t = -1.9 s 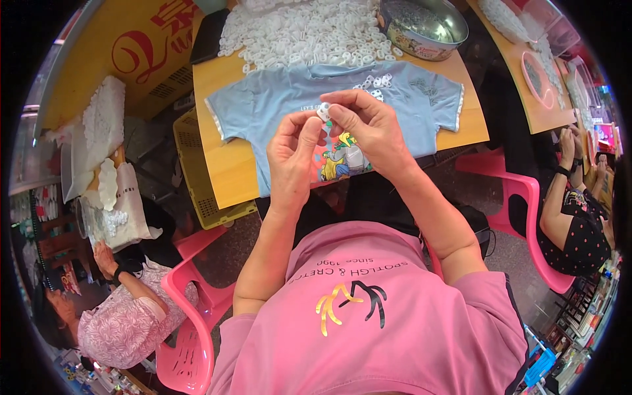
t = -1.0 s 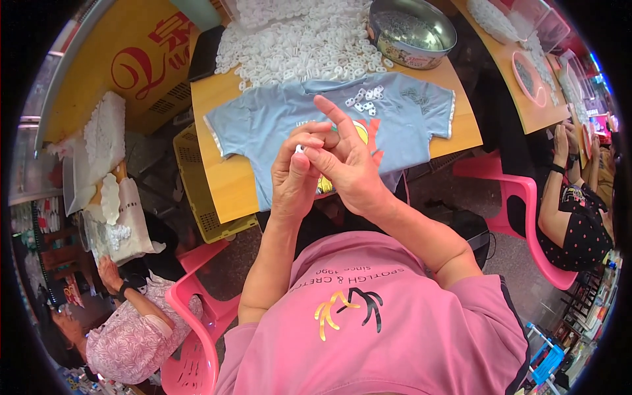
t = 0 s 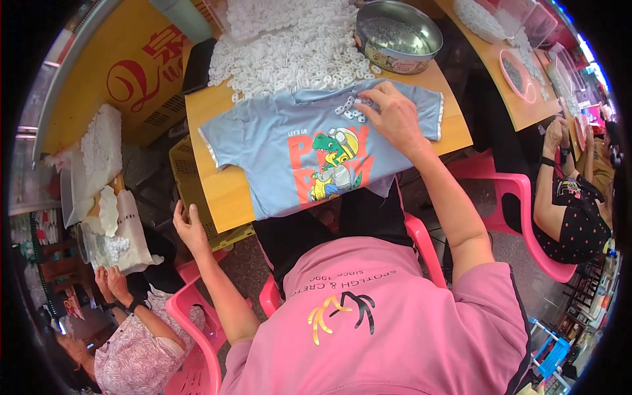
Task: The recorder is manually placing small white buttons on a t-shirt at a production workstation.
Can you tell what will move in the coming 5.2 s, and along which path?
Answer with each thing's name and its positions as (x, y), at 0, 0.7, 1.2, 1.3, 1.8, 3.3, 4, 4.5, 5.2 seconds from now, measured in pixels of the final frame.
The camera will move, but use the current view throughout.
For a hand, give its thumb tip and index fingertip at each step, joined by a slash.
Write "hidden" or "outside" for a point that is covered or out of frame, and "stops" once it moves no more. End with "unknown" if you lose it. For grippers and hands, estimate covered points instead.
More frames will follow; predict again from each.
left hand: (191, 205)/(179, 200) outside unknown
right hand: (364, 104)/(366, 96) (378, 94)/(379, 89) (390, 104)/(390, 99) (389, 108)/(389, 102) (423, 107)/(423, 102) (393, 99)/(392, 93) (372, 112)/(364, 103) (378, 122)/(375, 115) (397, 115)/(396, 112)

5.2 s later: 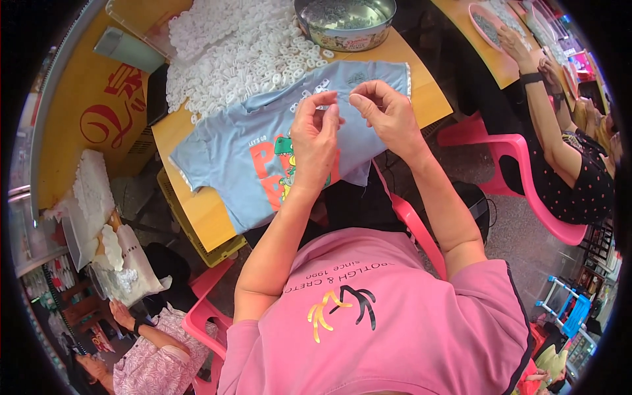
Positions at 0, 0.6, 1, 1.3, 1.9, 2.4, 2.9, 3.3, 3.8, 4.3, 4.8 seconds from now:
small white plastic piece with holes: hidden hidden hidden hidden hidden (296, 107) (302, 111) (299, 118) (293, 129) (298, 133) (298, 130)
left hand: (337, 106)/(334, 99) (328, 143)/(324, 135) (312, 143)/(311, 139) (307, 142)/(306, 137) (305, 136)/(307, 132) (298, 111)/(292, 107) (297, 120)/(297, 113) (296, 129)/(293, 121) (285, 134)/(290, 130) stops
right hand: (354, 98)/(354, 95) (334, 132)/(337, 130) (322, 125)/(325, 121) (322, 98)/(323, 91) (318, 133)/(314, 127) (331, 123)/(332, 118) (325, 104)/(322, 104) (306, 118)/(304, 117) (310, 123)/(307, 120) (307, 123)/(305, 127) (307, 122)/(306, 126)

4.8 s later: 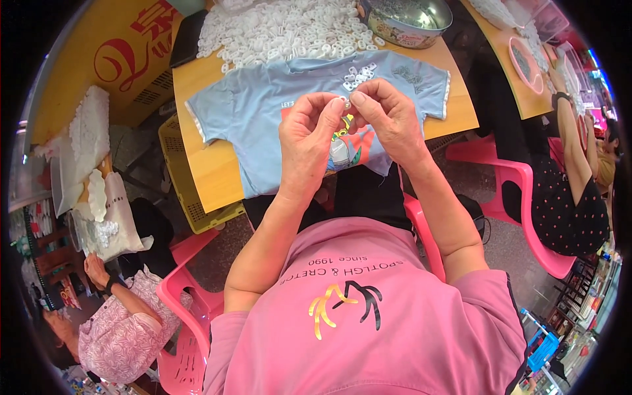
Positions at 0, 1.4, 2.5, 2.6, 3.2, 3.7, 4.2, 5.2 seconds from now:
small white plastic piece with holes: (346, 101) (338, 101) (333, 109) (332, 110) (334, 108) (309, 98) (302, 95) (322, 98)
white oval plastic ring piece: hidden hidden hidden hidden hidden hidden (334, 44) (338, 86)
left hand: (337, 102)/(338, 101) (333, 101)/(335, 102) (329, 111)/(329, 111) (329, 113)/(330, 113) (333, 114)/(330, 114) (308, 102)/(308, 100) (303, 99)/(304, 98) (320, 101)/(319, 100)
right hand: (357, 95)/(353, 100) (349, 97)/(344, 99) (341, 113)/(343, 112) (342, 115)/(345, 112) (339, 112)/(343, 117) (333, 40)/(340, 38) (334, 43)/(332, 42) (353, 85)/(344, 84)

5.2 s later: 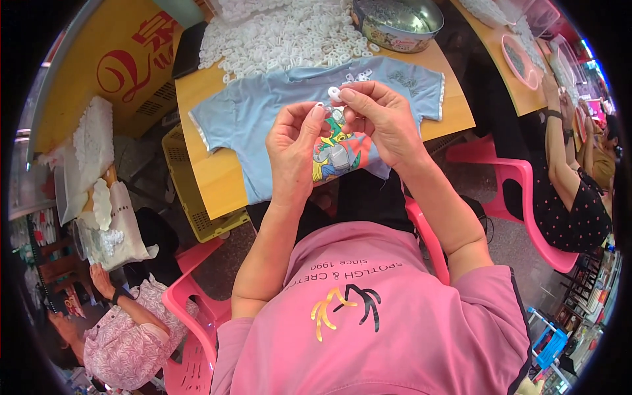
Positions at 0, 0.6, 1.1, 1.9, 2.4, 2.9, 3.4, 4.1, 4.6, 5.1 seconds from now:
white oval plastic ring piece: (335, 93) (335, 93) (326, 107) (329, 94) (331, 93) (329, 95) (324, 103) (316, 108) (319, 102) (324, 109)
left hand: (318, 108)/(318, 106) (309, 103)/(310, 101) (310, 107)/(311, 102) (318, 109)/(318, 108) (320, 110)/(320, 110) (319, 109)/(318, 109) (318, 111)/(319, 112) (310, 118)/(314, 117) stops
right hand: (349, 91)/(341, 91) (345, 96)/(340, 89) (336, 111)/(334, 100) (340, 96)/(336, 90) (341, 96)/(339, 89) (340, 99)/(337, 90) (335, 107)/(328, 96) (326, 110)/(317, 103) (330, 105)/(321, 97) (335, 110)/(324, 105)

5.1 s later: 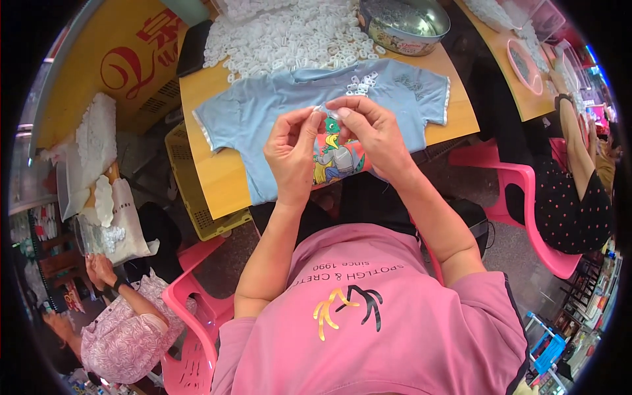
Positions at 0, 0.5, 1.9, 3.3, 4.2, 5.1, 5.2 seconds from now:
small white plastic piece with holes: (317, 110) (324, 109) (319, 106) (325, 108) (322, 109) (276, 153) (235, 159)
white oval plastic ring piece: (329, 112) (329, 111) hidden (328, 103) (325, 106) (278, 153) (236, 159)
left hand: (316, 117)/(314, 110) (324, 120)/(319, 112) (318, 109)/(318, 109) (324, 112)/(323, 113) (318, 113)/(318, 110) (270, 157)/(285, 142) (228, 165)/(236, 145)
right hand: (341, 112)/(329, 108) (334, 110)/(329, 111) (330, 108)/(330, 104) (338, 107)/(332, 96) (334, 113)/(326, 99) (295, 157)/(286, 121) (300, 150)/(289, 124)

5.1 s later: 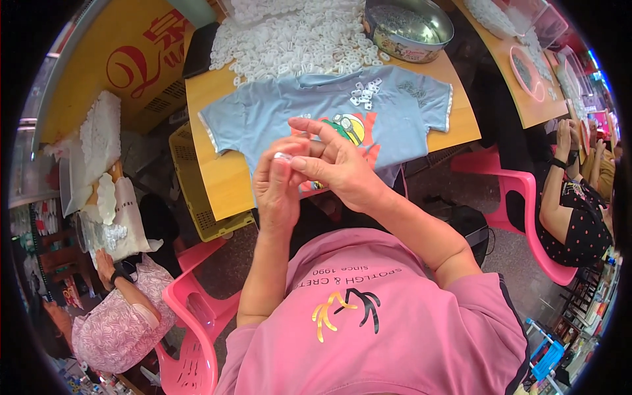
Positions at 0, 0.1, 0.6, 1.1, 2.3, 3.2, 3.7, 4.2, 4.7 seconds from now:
small white plastic piece with holes: (281, 156) (241, 161) hidden hidden hidden hidden hidden hidden hidden
white oval plastic ring piece: (283, 156) (242, 161) hidden hidden hidden hidden hidden hidden hidden
small white plastic piece with holes: hidden hidden hidden (366, 93) (360, 110) (349, 130) (351, 131) (348, 123) (349, 120)
left hand: (276, 160)/(291, 145) (234, 166)/(242, 146) (200, 204)/(192, 201) (204, 177)/(195, 163) (357, 112)/(358, 111) (344, 129)/(346, 126) (346, 131)/(348, 128) (344, 123)/(345, 121) (344, 123)/(345, 119)
right hand: (300, 160)/(292, 124) (305, 154)/(295, 128) (375, 92)/(376, 86) (373, 94)/(374, 89) (365, 113)/(362, 113) (408, 91)/(408, 86) (398, 97)/(401, 92) (396, 100)/(398, 95) (363, 116)/(354, 114)

